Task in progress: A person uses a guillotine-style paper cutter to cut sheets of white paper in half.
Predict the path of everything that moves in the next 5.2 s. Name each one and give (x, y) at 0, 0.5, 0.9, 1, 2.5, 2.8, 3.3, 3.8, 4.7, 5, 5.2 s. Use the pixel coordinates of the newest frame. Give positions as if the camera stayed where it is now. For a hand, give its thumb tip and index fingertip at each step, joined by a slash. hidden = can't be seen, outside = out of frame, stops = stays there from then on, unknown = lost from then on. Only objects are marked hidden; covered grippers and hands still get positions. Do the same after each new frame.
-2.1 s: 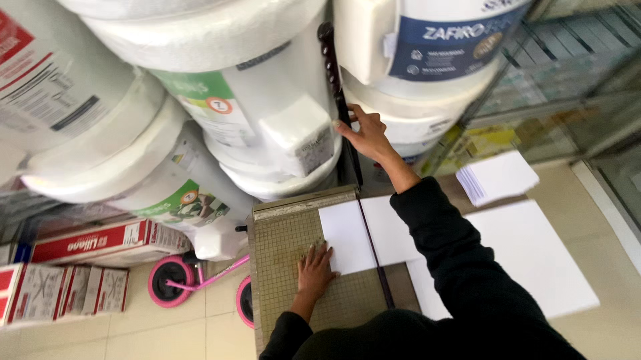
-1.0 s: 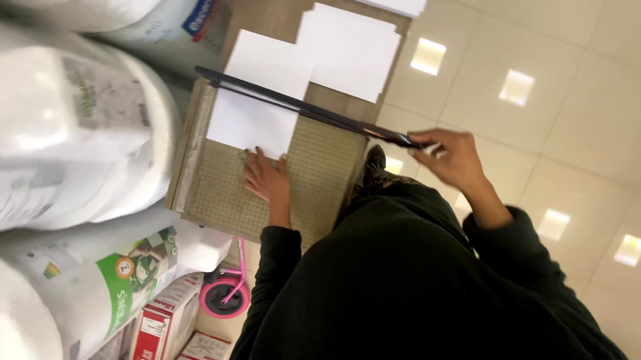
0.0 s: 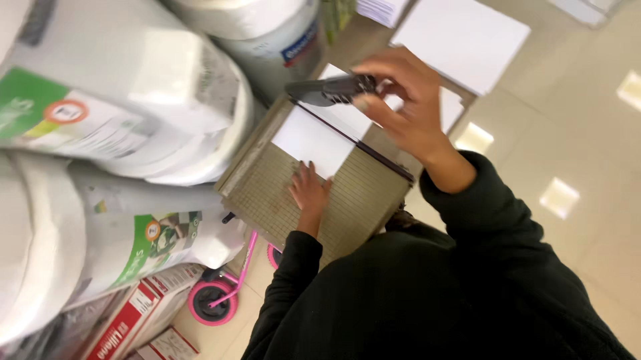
black paper cutter blade arm: (330, 90) (215, 23) (233, 42) (239, 48) stops
white paper sheet: (324, 125) (321, 132) (324, 125) (325, 123) (387, 99) (401, 108) (406, 106) (409, 104) (417, 102) (409, 105) (405, 112)
small stack of white half sheets: (447, 108) (447, 108) (447, 108) (447, 108) (447, 108) (424, 59) (429, 66) (427, 76) (425, 91) (413, 101) (407, 112)
left hand: (330, 176)/(308, 162) (332, 179)/(310, 166) (335, 170)/(314, 161) (336, 168)/(316, 158) (369, 140)/(357, 133) (378, 129)/(375, 138) (380, 118)/(384, 128) (363, 114)/(352, 111) (372, 82)/(371, 95) (384, 123)/(373, 124) (380, 131)/(387, 139)
right hand: (352, 104)/(353, 74) (242, 4)/(214, 15) (242, 27)/(234, 37) (242, 35)/(238, 40) (406, 93)/(406, 85) (419, 109)/(425, 93) (420, 108)/(423, 92) (453, 100)/(456, 94) (454, 108)/(450, 122) (427, 100)/(432, 93) (417, 98)/(421, 96)

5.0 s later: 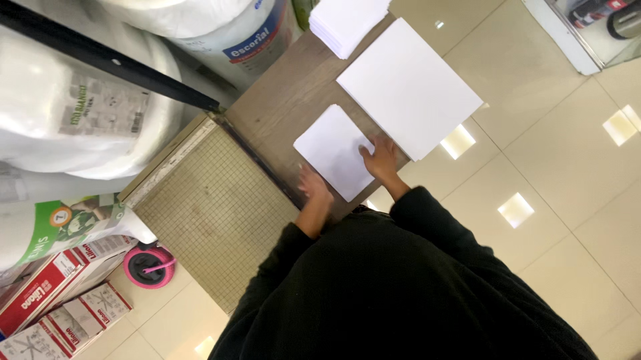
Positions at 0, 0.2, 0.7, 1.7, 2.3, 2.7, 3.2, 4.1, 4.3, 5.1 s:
white paper sheet: hidden hidden (411, 94) (411, 94) (408, 87) (425, 46) (316, 121) (213, 198) (231, 189) (249, 156)
left hand: (311, 161)/(304, 156) (309, 165)/(321, 170) (307, 174)/(319, 182) (420, 140)/(397, 128) (416, 138)/(393, 131) (367, 141)/(357, 133) (271, 211)/(269, 182) (209, 244)/(212, 243) (223, 232)/(225, 230) (232, 213)/(214, 199)
right hand: (361, 146)/(372, 136) (356, 138)/(365, 132) (384, 154)/(388, 148) (450, 118)/(480, 90) (471, 98)/(481, 86) (505, 60)/(508, 57) (391, 75)/(392, 71) (297, 160)/(296, 147) (288, 174)/(289, 160) (300, 134)/(299, 122)

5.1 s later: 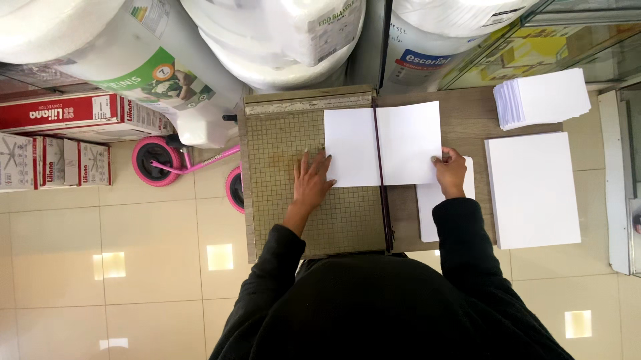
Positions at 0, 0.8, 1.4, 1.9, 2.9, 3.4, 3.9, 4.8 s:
black paper cutter blade arm: (386, 45) (386, 45) (386, 45) outside (424, 193) (400, 205) (409, 205) outside
white paper sheet: (383, 144) (385, 141) (386, 141) (391, 135) (384, 149) (393, 154) (399, 153) (383, 150)
left hand: (334, 179)/(329, 157) (340, 180)/(334, 155) (344, 175)/(337, 149) (345, 170)/(338, 143) (345, 182)/(339, 157) (345, 186)/(338, 160) (349, 186)/(342, 160) (357, 180)/(350, 154)
right hand: (433, 157)/(439, 148) (438, 152)/(443, 143) (490, 66)/(505, 47) outside (440, 265)/(458, 268) (405, 310)/(417, 300) (417, 312)/(428, 300) outside

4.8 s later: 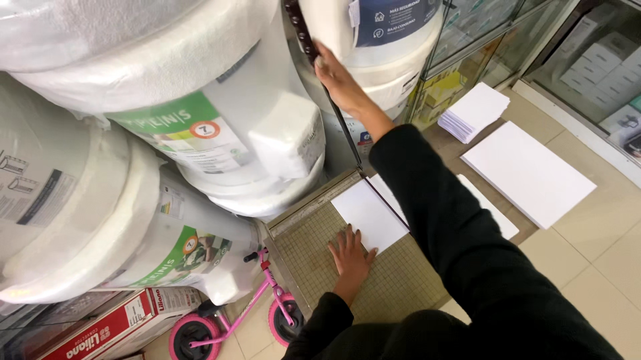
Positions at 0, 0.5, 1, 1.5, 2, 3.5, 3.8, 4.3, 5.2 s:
black paper cutter blade arm: (329, 95) (339, 136) stops
white paper sheet: (379, 210) (384, 204) (400, 201) (407, 190) (458, 216) (464, 217) stops
small stack of white half sheets: (489, 208) (489, 208) (489, 208) (489, 208) (475, 212) (465, 217) stops
left hand: (376, 247)/(357, 230) (381, 248)/(363, 232) (422, 235)/(404, 219) (440, 221)/(419, 210) (459, 231)/(434, 232) outside outside outside outside
right hand: (318, 62)/(312, 36) (383, 176)/(387, 167) (422, 204)/(430, 197) (433, 191)/(436, 191) (485, 221)/(489, 208) (519, 174)/(523, 168) (575, 172)/(574, 172) (633, 146)/(628, 146) outside/(633, 68)

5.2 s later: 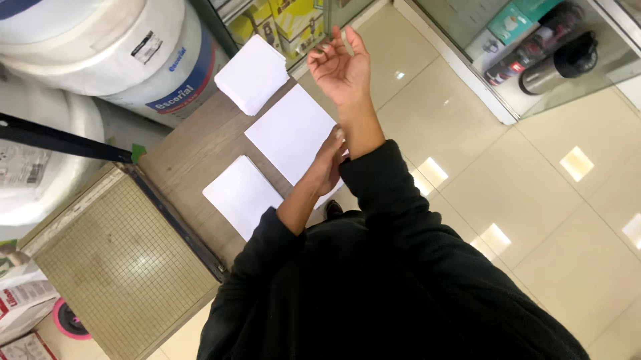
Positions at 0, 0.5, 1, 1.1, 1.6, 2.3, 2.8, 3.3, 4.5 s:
white paper sheet: (293, 135) (293, 135) (293, 135) (293, 135) (293, 135) (293, 135) (306, 140) (293, 152) (146, 245)
left hand: (353, 142)/(363, 140) (377, 164)/(396, 160) (368, 155)/(382, 153) (318, 117)/(332, 112) (202, 54)/(208, 49) (305, 180)/(284, 162) (317, 189)/(291, 169) (256, 179)/(242, 176) (132, 288)/(130, 292)
right hand: (341, 30)/(332, 31) outside/(325, 3) (297, 37)/(292, 32) (300, 50)/(297, 44) (262, 167)/(242, 182) (341, 158)/(361, 133) (356, 150)/(359, 141) (346, 159)/(345, 158) (209, 228)/(214, 220)

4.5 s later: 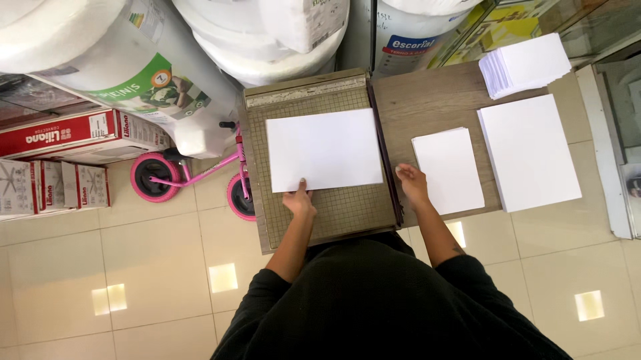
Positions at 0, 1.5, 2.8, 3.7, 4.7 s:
black paper cutter blade arm: (373, 35) (373, 35) outside (393, 175) (404, 38)
white paper sheet: (324, 150) (375, 109) (375, 110) (378, 133) (370, 124)
left hand: (304, 179)/(293, 181) (337, 160)/(328, 126) (336, 154)/(325, 117) (337, 167)/(326, 132) (338, 160)/(327, 125)
right hand: (396, 168)/(399, 164) (422, 122)/(428, 112) outside (413, 264)/(418, 266) (405, 30)/outside

